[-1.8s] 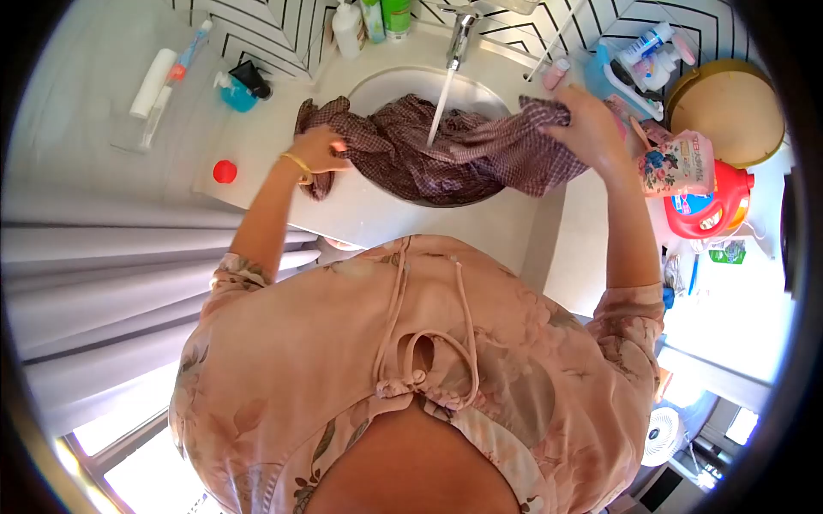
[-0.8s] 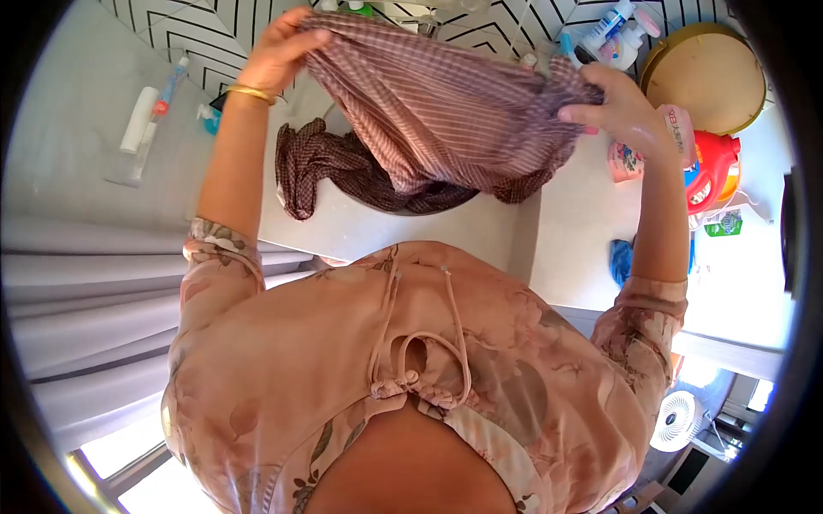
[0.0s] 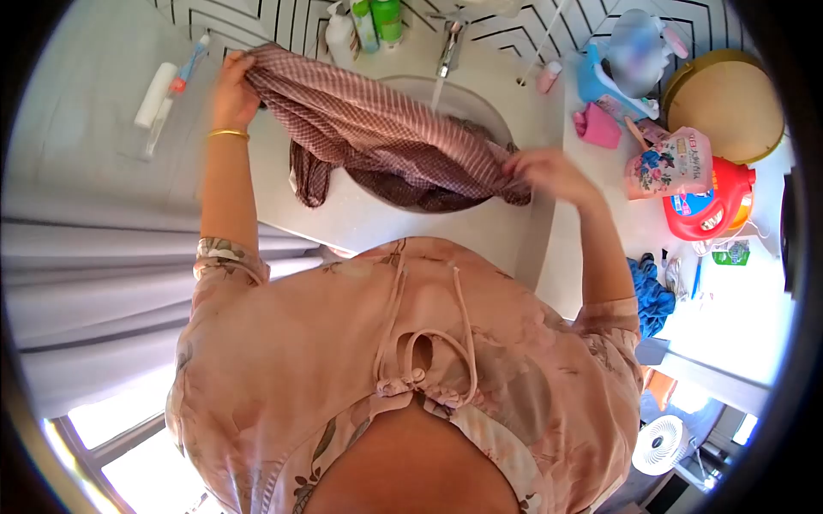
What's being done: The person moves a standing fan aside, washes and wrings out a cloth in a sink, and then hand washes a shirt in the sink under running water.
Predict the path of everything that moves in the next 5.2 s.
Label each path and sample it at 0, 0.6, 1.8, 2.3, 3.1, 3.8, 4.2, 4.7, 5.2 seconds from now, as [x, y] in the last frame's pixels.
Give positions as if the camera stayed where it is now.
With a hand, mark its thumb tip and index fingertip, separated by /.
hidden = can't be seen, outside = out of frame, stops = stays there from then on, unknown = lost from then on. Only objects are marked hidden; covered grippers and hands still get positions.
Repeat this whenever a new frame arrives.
maroon checked shirt: [392, 135] [404, 166] [401, 149] [413, 155] [402, 160] [471, 128] [444, 115] [414, 156] [429, 154]
left hand: [255, 63]/[251, 57] [293, 147]/[292, 136] [393, 101]/[401, 100] [416, 162]/[411, 149] [434, 118]/[430, 121] [410, 119]/[409, 116] [422, 20]/[430, 29] [447, 80]/[429, 109] [425, 131]/[423, 128]
right hand: [530, 180]/[526, 182] [450, 166]/[454, 155] [477, 106]/[455, 97] [482, 105]/[484, 79] [436, 126]/[439, 107] [646, 41]/[654, 15] [578, 85]/[566, 72] [439, 116]/[439, 93] [462, 103]/[461, 84]

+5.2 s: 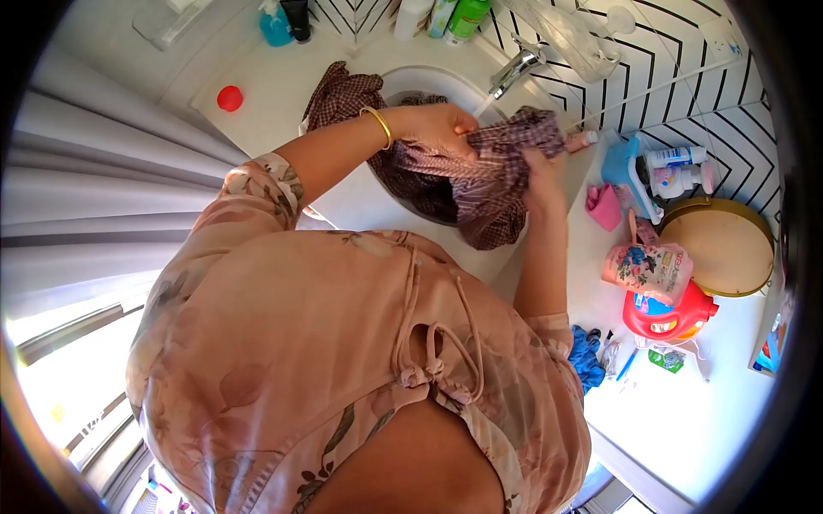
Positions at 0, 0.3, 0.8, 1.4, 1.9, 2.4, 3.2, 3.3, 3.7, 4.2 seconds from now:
maroon checked shirt: [469, 173] [535, 162] [483, 149] [451, 155] [538, 159] [545, 134] [465, 158] [469, 150] [539, 155] [557, 163]
left hand: [479, 153]/[475, 146] [490, 131]/[481, 120] [486, 22]/[496, 22] [493, 107]/[491, 91] [440, 132]/[443, 113] outside [507, 88]/[502, 82] [514, 87]/[500, 75] [464, 151]/[463, 137] [443, 89]/[442, 80]
right hand: [525, 144]/[530, 125] [698, 168]/[696, 143] [662, 181]/[658, 163] [497, 126]/[509, 110] [766, 179]/[759, 163] [734, 230]/[730, 216] [485, 116]/[497, 96] [505, 110]/[517, 97] [652, 114]/[656, 99] [730, 178]/[727, 161]

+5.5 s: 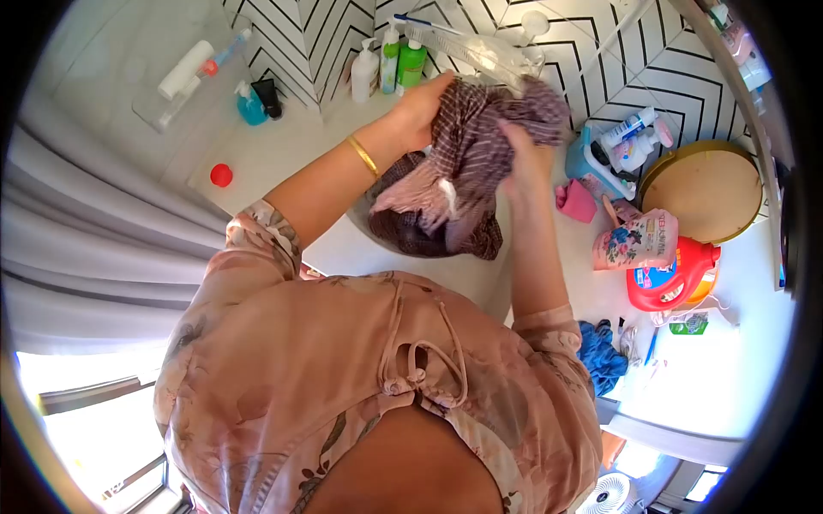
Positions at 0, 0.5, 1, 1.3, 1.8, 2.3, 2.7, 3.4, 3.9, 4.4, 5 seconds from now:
maroon checked shirt: [463, 161] [453, 189] [449, 228] [439, 199] [378, 167] [429, 135] [416, 190] [404, 203] [414, 178] [404, 171] [409, 176]
left hand: [453, 72]/[476, 88] [492, 106]/[488, 100] [544, 121]/[493, 112] [429, 172]/[388, 100] [425, 109]/[388, 76] [369, 109]/[356, 67] [379, 184]/[393, 148] [403, 202]/[400, 188] [417, 202]/[437, 238] [373, 128]/[394, 127] [389, 139]/[408, 141]
right hand: [506, 118]/[519, 103] [488, 142]/[489, 116] [475, 106]/[484, 76] [471, 84]/[482, 54] outside [562, 102]/[569, 92] [474, 174]/[484, 170] [418, 191]/[430, 180] [479, 158]/[473, 156] [456, 187]/[449, 190] [447, 166]/[444, 173]

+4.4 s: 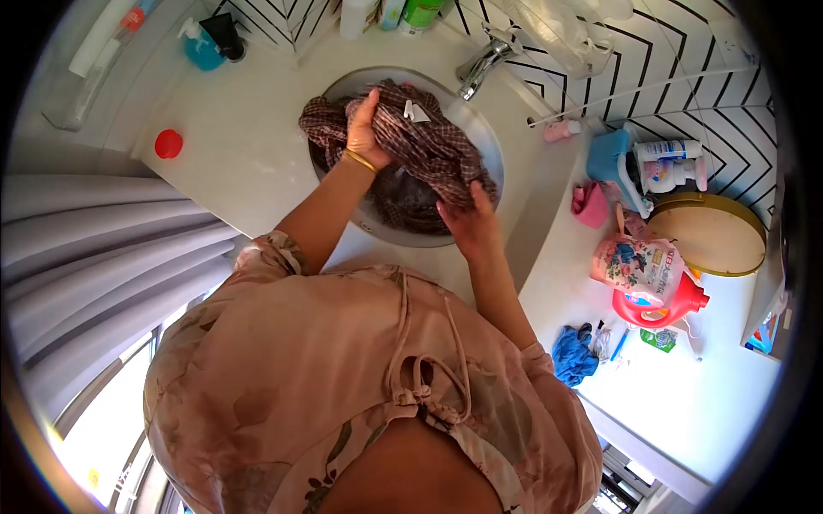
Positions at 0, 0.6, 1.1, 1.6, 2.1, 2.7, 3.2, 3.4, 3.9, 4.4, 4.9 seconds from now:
maroon checked shirt: [411, 152] [413, 147] [399, 140] [396, 143] [404, 144] [411, 147] [413, 145] [414, 143] [413, 148] [420, 143] [423, 144]
left hand: [376, 89]/[406, 88] [393, 98]/[417, 102] [400, 122]/[408, 126] [408, 136]/[419, 135] [411, 125]/[423, 126] [408, 118]/[422, 124] [411, 117]/[425, 121] [415, 122]/[428, 124] [416, 121]/[428, 123] [416, 107]/[430, 109] [406, 114]/[409, 118]
right hand: [477, 184]/[464, 179] [461, 140]/[453, 142] [409, 131]/[426, 120] [425, 119]/[437, 123] [432, 119]/[441, 116] [438, 114]/[445, 114] [441, 122]/[443, 124] [432, 129]/[441, 125] [438, 119]/[445, 121] [451, 117]/[455, 118] [468, 130]/[454, 127]

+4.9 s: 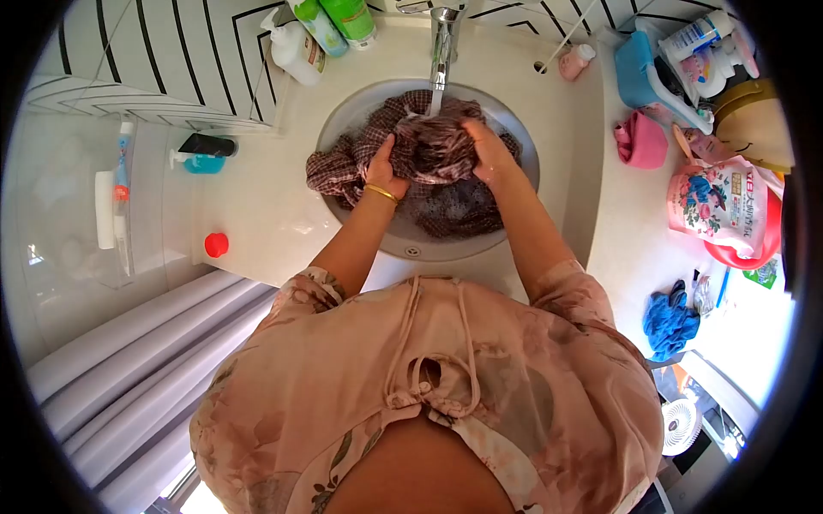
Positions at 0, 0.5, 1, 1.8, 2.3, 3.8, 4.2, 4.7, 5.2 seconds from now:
maroon checked shirt: [424, 154] [421, 156] [413, 153] [430, 192] [413, 196] [408, 179] [408, 173] [419, 179] [421, 174]
left hand: [393, 131]/[404, 130] [404, 141]/[418, 136] [391, 139]/[402, 133] [445, 160]/[440, 171] [433, 189]/[425, 191] [383, 176]/[396, 145] [340, 134]/[369, 116] [407, 137]/[422, 132] [410, 142]/[422, 136]
right hand: [459, 121]/[446, 121] [435, 124]/[450, 115] [462, 110]/[474, 101] [449, 188]/[448, 187] [429, 136]/[424, 134] [440, 147]/[438, 157] [453, 132]/[424, 138] [410, 129]/[425, 116] [428, 111]/[441, 111]

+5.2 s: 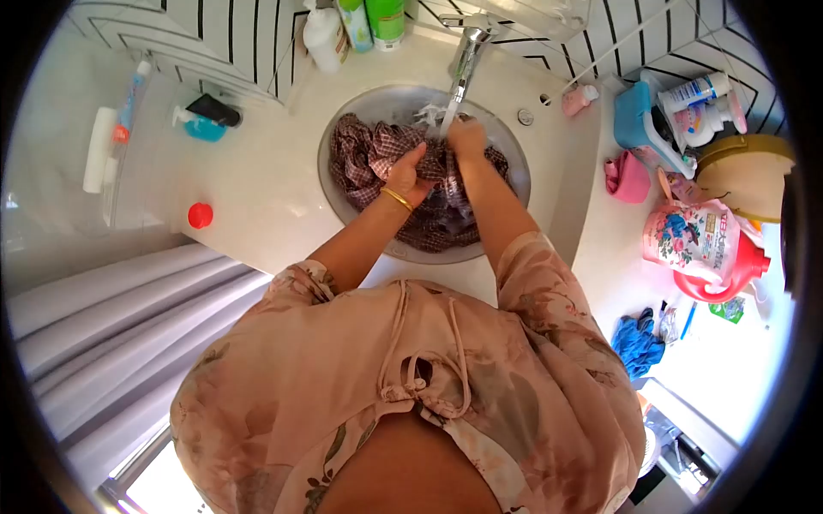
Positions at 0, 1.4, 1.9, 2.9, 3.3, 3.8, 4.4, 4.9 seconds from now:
left hand: [418, 145]/[429, 142] [404, 128]/[424, 128] [416, 138]/[432, 139] [367, 169]/[423, 167] [347, 112]/[387, 97] [411, 135]/[428, 131] [420, 143]/[432, 139] [421, 146]/[435, 144]
right hand: [441, 120]/[451, 122] [446, 162]/[452, 156] [437, 143]/[445, 145] [455, 183]/[456, 169] [477, 200]/[477, 178] [413, 171]/[425, 155] [435, 130]/[452, 125] [451, 119]/[463, 120]

